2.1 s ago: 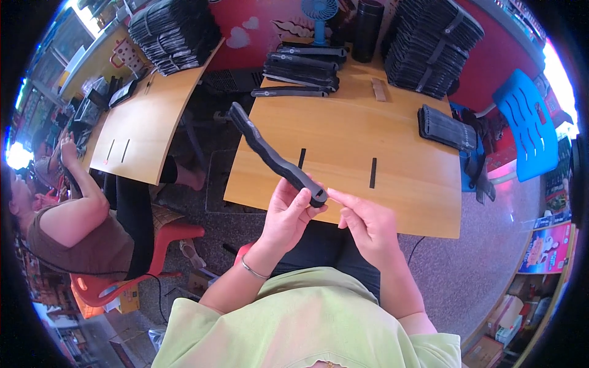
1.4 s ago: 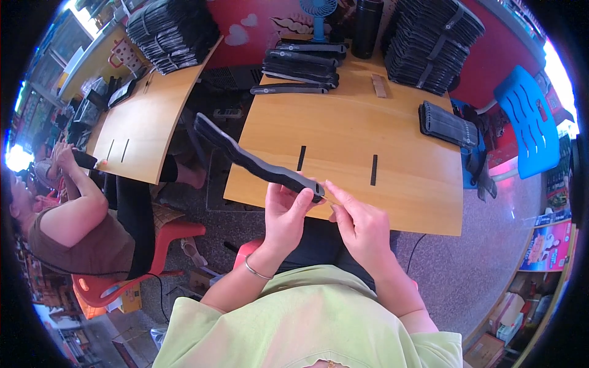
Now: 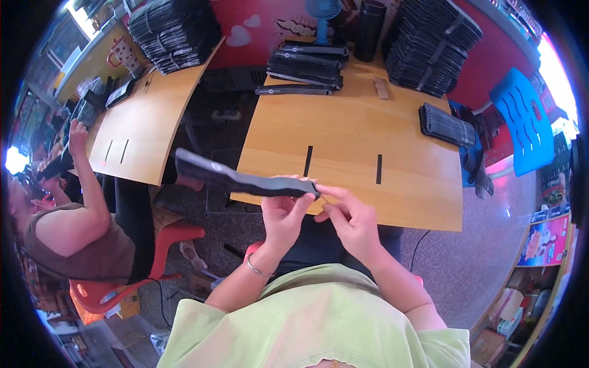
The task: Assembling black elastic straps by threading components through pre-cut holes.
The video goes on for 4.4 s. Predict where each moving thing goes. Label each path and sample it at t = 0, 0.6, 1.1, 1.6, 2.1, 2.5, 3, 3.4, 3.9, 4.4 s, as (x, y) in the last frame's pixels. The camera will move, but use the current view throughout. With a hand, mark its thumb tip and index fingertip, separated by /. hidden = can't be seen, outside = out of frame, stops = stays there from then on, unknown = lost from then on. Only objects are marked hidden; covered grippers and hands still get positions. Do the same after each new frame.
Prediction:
bundle of black straps: (247, 183) (251, 181) (262, 157) (271, 150) (292, 149) (293, 170) (325, 167) (321, 201) (287, 177) (290, 172)
thin wooden stick: (326, 201) (327, 197) hidden hidden hidden (365, 199) (405, 144) (425, 112) hidden hidden
black strap with logo: hidden hidden hidden hidden hidden hidden hidden (392, 146) (404, 123) (403, 130)
left hand: (313, 194)/(299, 176) (318, 192)/(302, 171) (319, 193)/(310, 170) (325, 189)/(301, 150) (329, 202)/(320, 163) (318, 209)/(322, 200) (329, 198)/(338, 197) (299, 233)/(299, 238) (274, 200)/(294, 212) (281, 199)/(302, 206)
right hand: (330, 202)/(323, 185) (325, 197)/(322, 178) (331, 191)/(322, 182) (331, 191)/(324, 181) (344, 184)/(335, 179) (365, 202)/(357, 175) (337, 202)/(335, 190) (419, 111)/(415, 113) (415, 144)/(417, 138) (405, 128)/(407, 121)

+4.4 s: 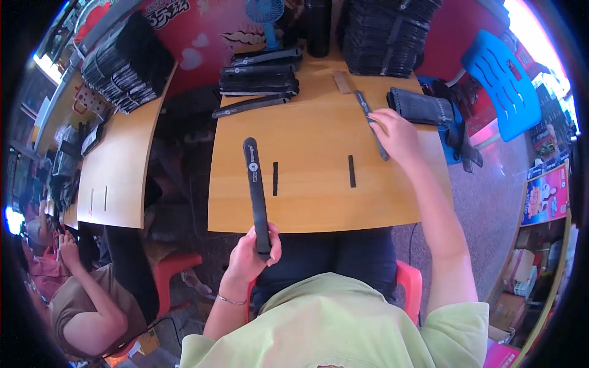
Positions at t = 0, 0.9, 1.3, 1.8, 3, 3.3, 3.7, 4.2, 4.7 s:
bundle of black straps: (258, 198) (261, 179) (243, 177) (228, 196) (236, 235) (229, 186) (248, 168) (256, 159) (246, 168)
thin wooden stick: hidden (377, 135) (357, 163) (313, 219) (300, 211) hidden hidden hidden hidden
left hand: (254, 226)/(278, 229) (282, 220)/(293, 199) (284, 203)/(287, 180) (290, 208)/(277, 189) (297, 216)/(279, 203) (292, 207)/(278, 181) (296, 214)/(287, 182) (308, 204)/(284, 169) (305, 203)/(281, 170)
right hand: (374, 123)/(375, 114) (384, 135)/(381, 128) (348, 185)/(337, 161) (321, 223)/(312, 198) (307, 219)/(299, 193) (305, 212)/(299, 197) (311, 210)/(299, 200) (313, 207)/(304, 197) (312, 207)/(305, 198)

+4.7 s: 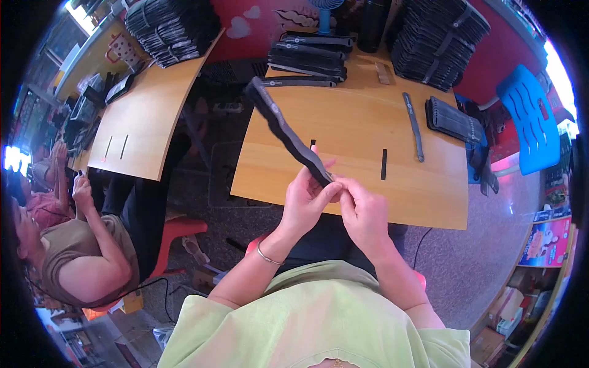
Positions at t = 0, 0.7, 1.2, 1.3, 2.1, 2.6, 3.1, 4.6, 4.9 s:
bundle of black straps: (286, 135) (319, 135) (315, 133) (318, 136) (293, 133) (285, 139) (294, 133) (311, 122) (313, 121)
thin wooden stick: hidden (335, 192) hidden hidden hidden hidden hidden hidden (335, 175)
left hand: (338, 181)/(318, 146) (331, 198)/(336, 161) (333, 185)/(334, 155) (334, 183)/(334, 155) (340, 179)/(327, 153) (334, 178)/(314, 144) (332, 180)/(318, 144) (335, 176)/(328, 148) (335, 175)/(331, 152)
right hand: (344, 186)/(339, 176) (345, 194)/(336, 193) (348, 190)/(338, 189) (349, 189)/(340, 188) (347, 183)/(344, 172) stops

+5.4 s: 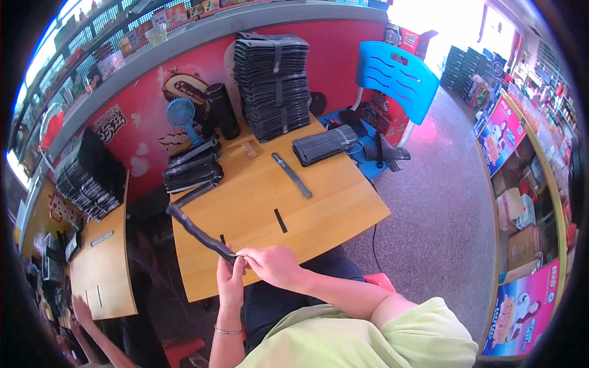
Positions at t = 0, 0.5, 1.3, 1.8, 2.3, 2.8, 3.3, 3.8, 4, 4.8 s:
bundle of black straps: (199, 235) (212, 227) (248, 248) (230, 234) (212, 228) (231, 235) (225, 288) (211, 275) (222, 271) (227, 270)
thin wooden stick: (241, 256) (282, 262) (258, 234) (255, 240) (252, 245) (249, 251) (286, 183) (287, 198) (288, 204) (290, 177)
black strap with logo: hidden hidden (258, 251) (230, 237) (213, 233) (233, 245) (266, 219) (281, 168) (274, 185) (277, 181)
left hand: (243, 256)/(235, 242) (253, 257)/(248, 241) (259, 286)/(260, 280) (246, 263)/(244, 249) (223, 251)/(225, 245) (234, 259)/(237, 255) (215, 314)/(221, 307) (213, 298)/(220, 291) (222, 295)/(230, 288) (228, 292)/(236, 285)
right hand: (250, 256)/(245, 251) (263, 260)/(259, 254) (268, 239)/(264, 236) (262, 271)/(256, 267) (250, 262)/(243, 247) (252, 246)/(252, 243) (285, 177)/(285, 176) (295, 174)/(296, 170) (295, 200)/(295, 196) (293, 179)/(292, 174)

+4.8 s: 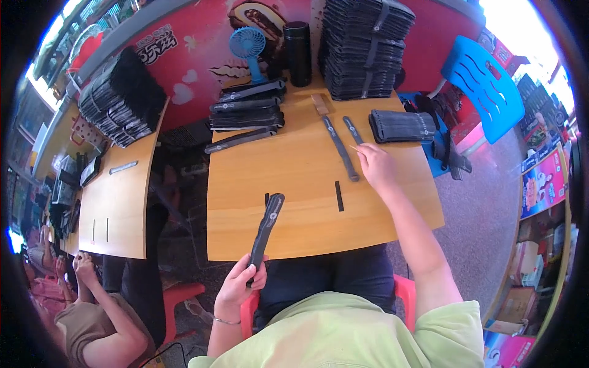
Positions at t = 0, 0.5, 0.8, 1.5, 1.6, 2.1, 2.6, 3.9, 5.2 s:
bundle of black straps: (261, 237) (255, 223) (245, 215) (247, 209) (250, 208) (265, 205) (242, 210) (222, 243) (222, 257)
thin wooden stick: (356, 149) (344, 161) (336, 177) (307, 240) (308, 242) (309, 247) (306, 245) (296, 243) (292, 247)
left hand: (257, 263)/(267, 256) (248, 247)/(269, 242) (253, 236)/(264, 220) (279, 230)/(276, 212) (282, 232)/(280, 214) (286, 238)/(288, 212) (282, 234)/(271, 207) (282, 240)/(261, 226) (282, 243)/(260, 232)
right hand: (360, 153)/(359, 146) (348, 163)/(348, 152) (351, 160)/(350, 149) (306, 243)/(301, 229) (307, 245)/(303, 235) (309, 250)/(306, 244) (315, 248)/(303, 227) (306, 240)/(290, 227) (298, 249)/(285, 233)

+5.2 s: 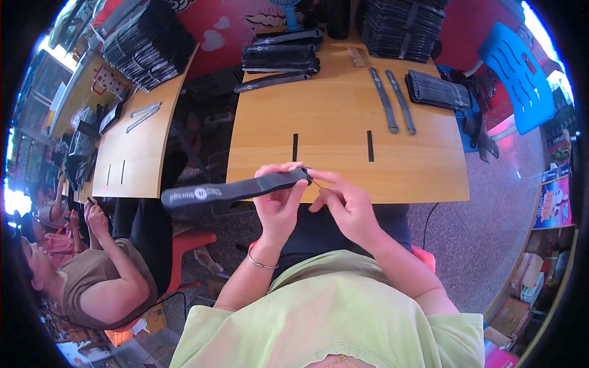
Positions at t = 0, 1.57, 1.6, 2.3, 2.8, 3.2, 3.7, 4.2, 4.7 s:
bundle of black straps: (241, 190) (254, 147) (257, 144) (281, 127) (298, 126) (330, 174) (315, 164) (325, 163) (281, 191)
thin wooden stick: (319, 186) hidden hidden (320, 179) (323, 174) (358, 136) (385, 117) (409, 100) (431, 85)
black strap with logo: hidden hidden hidden hidden hidden (340, 169) (316, 158) (326, 167) (403, 44)
left hand: (309, 181)/(287, 165) (303, 170)/(291, 153) (303, 170)/(293, 151) (318, 178)/(309, 147) (322, 176)/(317, 150) (317, 215)/(326, 197) (314, 197)/(321, 194) (313, 196)/(313, 203) (271, 218)/(274, 222)
right hand: (326, 190)/(314, 170) (324, 178)/(321, 170) (324, 179)/(321, 171) (330, 179)/(323, 175) (332, 175)/(328, 170) (367, 140)/(362, 133) (383, 168)/(389, 135) (339, 157)/(337, 150) (427, 30)/(429, 36)

